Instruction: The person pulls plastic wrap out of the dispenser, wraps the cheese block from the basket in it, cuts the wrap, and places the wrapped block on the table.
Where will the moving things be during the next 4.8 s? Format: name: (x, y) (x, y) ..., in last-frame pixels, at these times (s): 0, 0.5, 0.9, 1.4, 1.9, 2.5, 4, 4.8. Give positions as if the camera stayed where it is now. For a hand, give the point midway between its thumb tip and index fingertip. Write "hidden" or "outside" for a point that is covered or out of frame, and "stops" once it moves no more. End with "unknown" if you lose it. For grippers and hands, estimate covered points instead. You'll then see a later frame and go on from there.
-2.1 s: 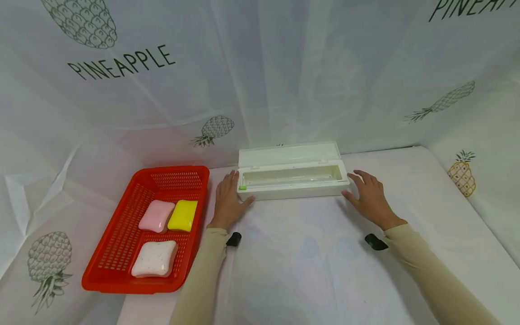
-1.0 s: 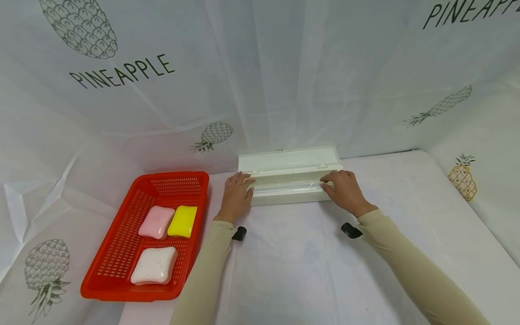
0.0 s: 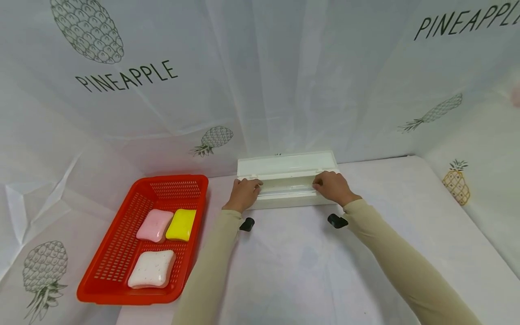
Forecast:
left hand: (263, 188) (267, 188) (271, 190) (270, 189) (269, 189) (257, 188) (252, 192) (251, 186)
right hand: (317, 187) (317, 186) (315, 188) (318, 188) (316, 192) (323, 188) (328, 189) (331, 187)

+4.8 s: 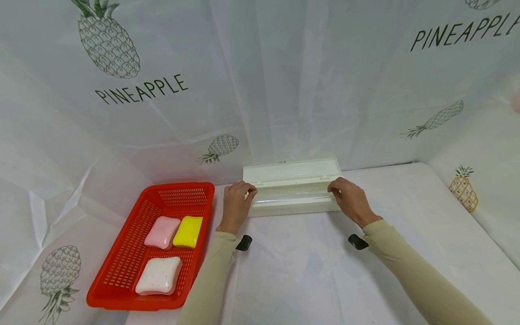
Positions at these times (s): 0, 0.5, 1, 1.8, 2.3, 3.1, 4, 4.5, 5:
right hand: (335, 192) (333, 193) (339, 193) (339, 197) (343, 199) (328, 206) (341, 203) (344, 196) (346, 194)

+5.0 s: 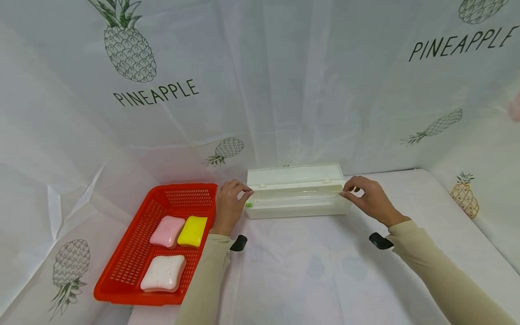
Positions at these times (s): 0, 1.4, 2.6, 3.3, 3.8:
clear plastic wrap: (296, 195) (299, 192) (299, 187) stops
left hand: (252, 192) (252, 188) (248, 181) (247, 177) (246, 175)
right hand: (347, 196) (352, 185) (357, 173) (358, 170) (360, 166)

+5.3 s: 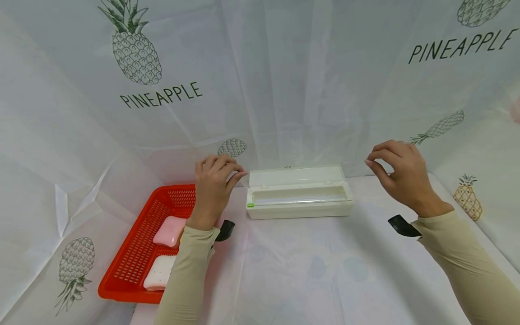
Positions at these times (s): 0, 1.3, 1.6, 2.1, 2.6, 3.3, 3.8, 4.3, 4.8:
clear plastic wrap: (303, 181) (306, 178) (306, 178) (309, 177) (311, 182) (312, 237) (307, 254) (304, 256) (303, 257)
left hand: (244, 172) (239, 165) (239, 164) (238, 163) (237, 175) (254, 281) (265, 319) (261, 323) (234, 285)
right hand: (374, 161) (387, 153) (390, 152) (396, 150) (407, 162) (401, 259) (376, 309) (371, 316) (367, 319)

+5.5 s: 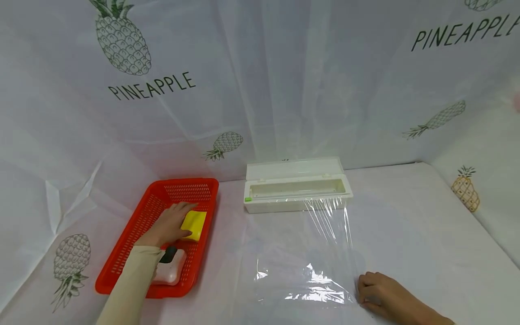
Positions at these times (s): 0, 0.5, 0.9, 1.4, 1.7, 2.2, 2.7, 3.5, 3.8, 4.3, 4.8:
yellow cheese block: (193, 225) (195, 226) (197, 226) (190, 215) (184, 208) (208, 208) (270, 240) (306, 264) (309, 266) stops
left hand: (193, 222) (197, 229) (199, 228) (187, 217) (178, 210) (203, 209) (270, 239) (311, 270) (314, 274) (317, 275) (314, 270)

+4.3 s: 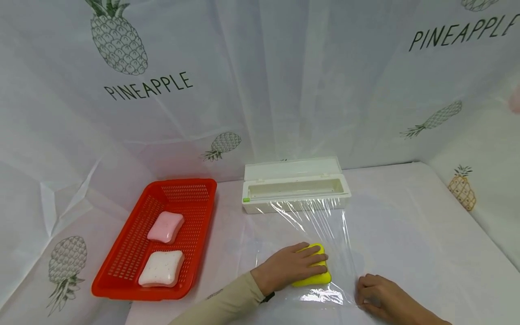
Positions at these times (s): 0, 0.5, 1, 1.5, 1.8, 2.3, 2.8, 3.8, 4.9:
yellow cheese block: (311, 265) (310, 267) (307, 264) (307, 264) (307, 264) (307, 264) (307, 260) (306, 256) (300, 229)
clear plastic wrap: (300, 252) (299, 251) (300, 252) (300, 249) (301, 246) (301, 241) (300, 240) (299, 236) (301, 223)
left hand: (317, 275) (313, 270) (272, 310) (262, 300) (264, 284) (264, 275) (302, 281) (302, 268) (299, 239)
right hand: (364, 315) (363, 314) (361, 314) (366, 306) (361, 282) (355, 272) (320, 274) (314, 262) (304, 233)

